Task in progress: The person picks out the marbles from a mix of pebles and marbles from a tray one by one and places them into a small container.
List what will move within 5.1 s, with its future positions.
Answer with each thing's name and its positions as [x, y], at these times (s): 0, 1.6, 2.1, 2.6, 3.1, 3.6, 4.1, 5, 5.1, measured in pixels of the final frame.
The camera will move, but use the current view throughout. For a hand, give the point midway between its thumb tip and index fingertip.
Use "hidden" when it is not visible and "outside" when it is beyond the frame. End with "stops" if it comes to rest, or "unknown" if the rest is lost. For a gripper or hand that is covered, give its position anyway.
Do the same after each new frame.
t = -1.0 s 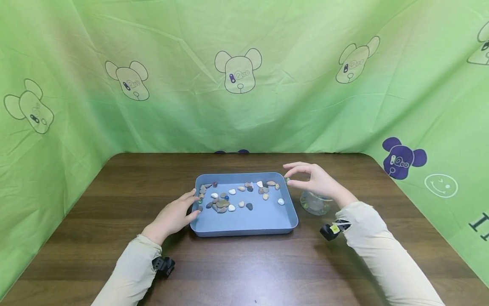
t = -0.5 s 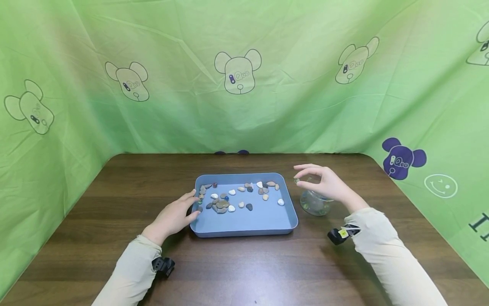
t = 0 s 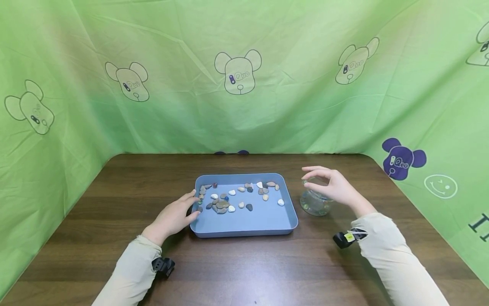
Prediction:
right hand: [317, 183] [324, 185] [324, 185] [313, 180] [284, 181] [266, 181] [251, 183] [240, 190] [239, 191]

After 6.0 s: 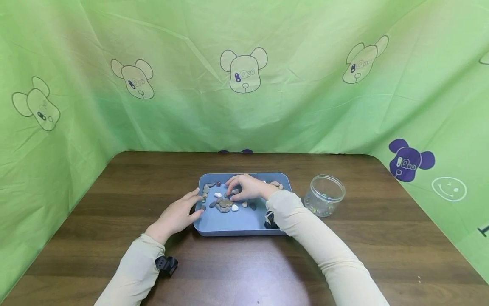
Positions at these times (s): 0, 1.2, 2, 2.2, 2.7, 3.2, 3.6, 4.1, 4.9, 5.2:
blue marble: [229, 197] [234, 188] [240, 185] [243, 184] [249, 184] [255, 185] [262, 185] [271, 186] [285, 185] [290, 184]
right hand: [242, 198] [248, 189] [254, 185] [256, 185] [263, 185] [269, 186] [276, 186] [284, 186] [298, 186] [302, 186]

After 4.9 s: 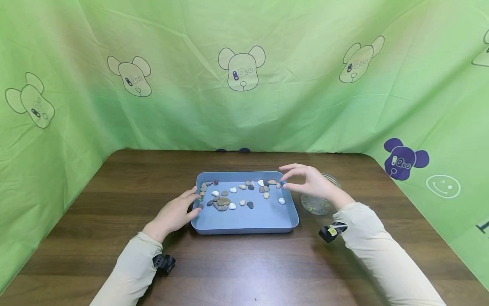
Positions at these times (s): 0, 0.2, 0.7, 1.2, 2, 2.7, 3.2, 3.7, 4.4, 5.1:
blue marble: [283, 183] [287, 183] [296, 182] [306, 182] [313, 183] hidden hidden hidden hidden hidden
right hand: [296, 185] [299, 184] [309, 184] [318, 183] [326, 183] [326, 184] [321, 179] [293, 172] [259, 169] [241, 173]

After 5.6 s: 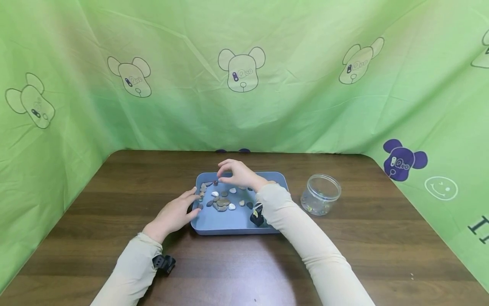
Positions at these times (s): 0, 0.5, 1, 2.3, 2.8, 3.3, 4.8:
dark red marble: [215, 183] [215, 183] [215, 183] [219, 177] [228, 172] [240, 171] [294, 172]
right hand: [232, 179] [228, 183] [228, 184] [232, 178] [241, 174] [253, 173] [307, 173]

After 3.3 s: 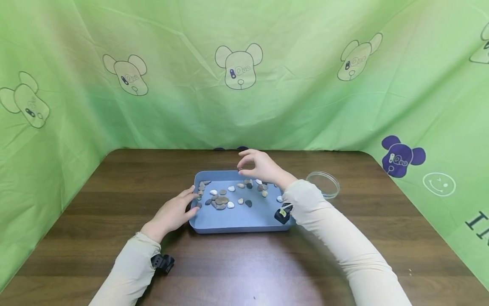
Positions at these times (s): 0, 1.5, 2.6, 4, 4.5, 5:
dark red marble: [238, 169] [293, 170] [324, 178] hidden hidden hidden
right hand: [252, 172] [305, 171] [336, 180] [337, 176] [310, 169] [288, 167]

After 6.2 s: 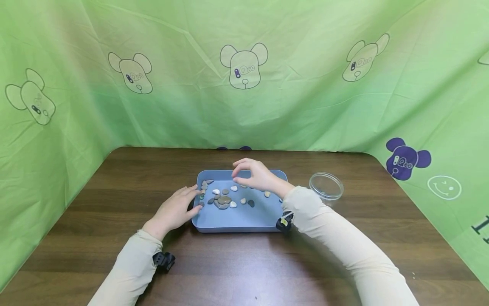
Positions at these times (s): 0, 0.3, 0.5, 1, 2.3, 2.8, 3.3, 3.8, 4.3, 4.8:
green marble: [202, 198] [202, 198] [202, 198] [202, 198] [202, 198] [202, 198] [202, 197] [203, 192] [211, 184] [220, 180]
right hand: [247, 179] [239, 180] [234, 180] [224, 180] [216, 196] [215, 198] [216, 198] [218, 191] [226, 184] [233, 181]

